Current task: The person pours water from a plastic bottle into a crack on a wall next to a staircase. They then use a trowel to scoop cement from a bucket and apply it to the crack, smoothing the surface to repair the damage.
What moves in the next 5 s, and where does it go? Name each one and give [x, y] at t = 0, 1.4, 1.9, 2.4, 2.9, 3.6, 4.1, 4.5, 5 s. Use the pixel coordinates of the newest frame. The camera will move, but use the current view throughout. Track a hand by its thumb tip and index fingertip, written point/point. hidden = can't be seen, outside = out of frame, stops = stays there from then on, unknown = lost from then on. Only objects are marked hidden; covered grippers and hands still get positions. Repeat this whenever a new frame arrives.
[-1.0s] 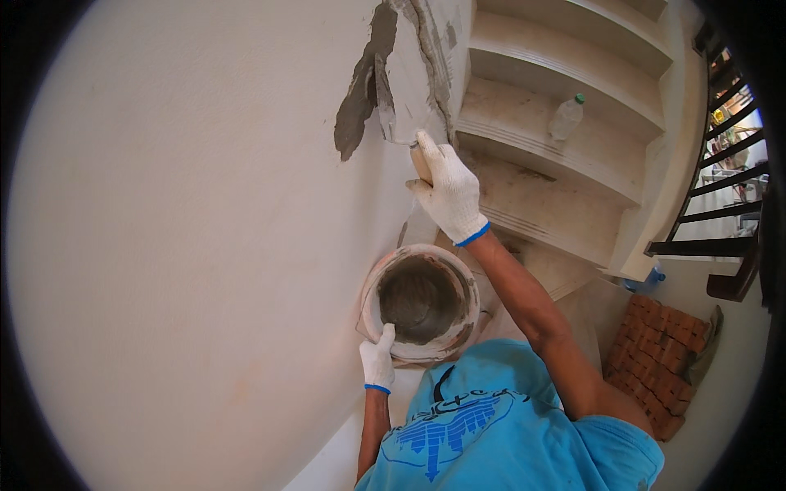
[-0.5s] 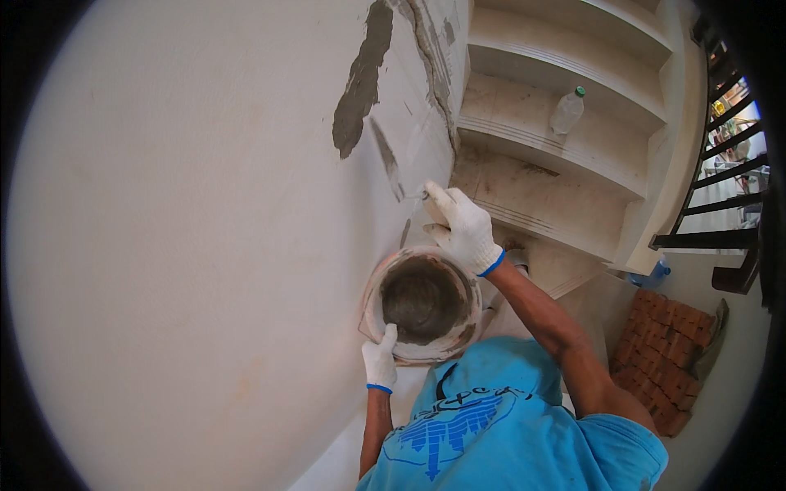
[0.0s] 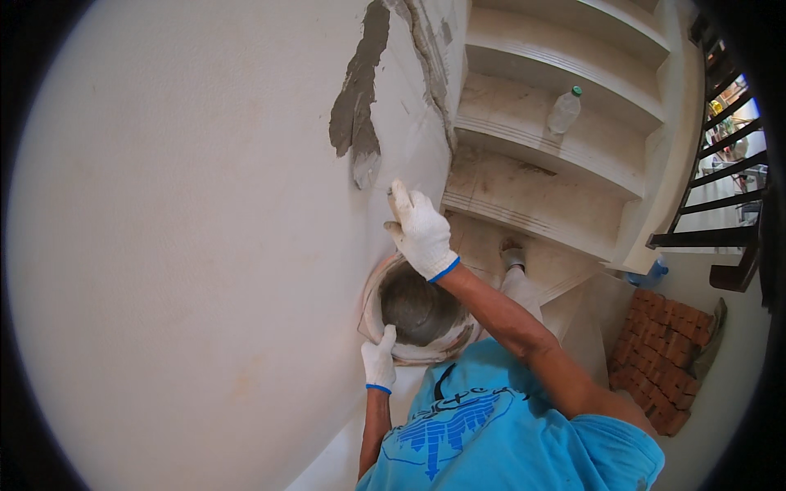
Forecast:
metal trowel with wooden handle: [372, 169] [389, 97] [395, 125] [383, 165] [378, 175] [385, 141] [385, 158] [373, 167] [374, 153]
left hand: [390, 325]/[394, 341] [389, 329]/[393, 342] [388, 328]/[393, 342] [389, 329]/[393, 331] [389, 331]/[388, 326] [390, 333]/[391, 331] stops
right hand: [390, 227]/[395, 181] [405, 158]/[415, 110] [415, 180]/[420, 135] [416, 202]/[415, 162] [411, 215]/[408, 177] [409, 190]/[413, 151] [411, 200]/[414, 159] [401, 210]/[402, 172] [397, 203]/[400, 164]

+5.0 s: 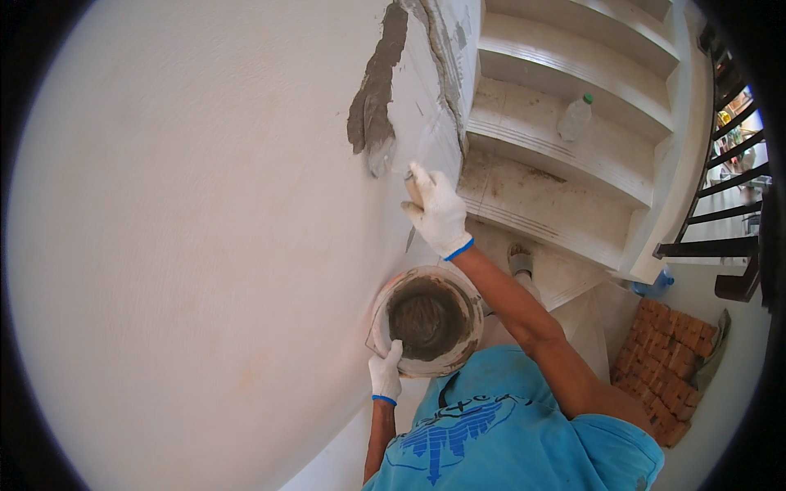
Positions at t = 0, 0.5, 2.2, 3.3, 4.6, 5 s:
metal trowel with wooden handle: [386, 157] [398, 130] [383, 191] [382, 220] [385, 196] [380, 170]
plastic bucket of cement: [426, 320] [425, 322] [426, 323] [425, 324] [427, 343] [412, 380]
left hand: [397, 341]/[400, 342] [397, 343]/[403, 348] [397, 342]/[402, 349] [398, 343]/[400, 342] [405, 370]/[406, 367] [402, 407]/[406, 400]
right hand: [408, 209]/[412, 169] [418, 188]/[423, 147] [417, 229]/[414, 189] [422, 247]/[414, 212] [409, 234]/[409, 193] [403, 220]/[404, 178]

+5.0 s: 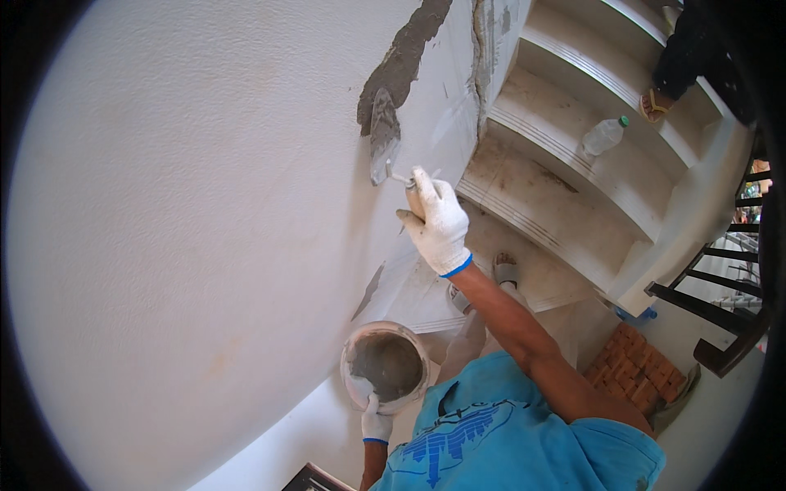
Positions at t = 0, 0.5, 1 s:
metal trowel with wooden handle: [389, 156] [445, 247] [498, 238]
left hand: [372, 394]/[376, 386] [370, 402]/[378, 392] [385, 401]/[391, 393]
right hand: [406, 216]/[416, 172] [482, 269]/[473, 246] [510, 264]/[516, 253]

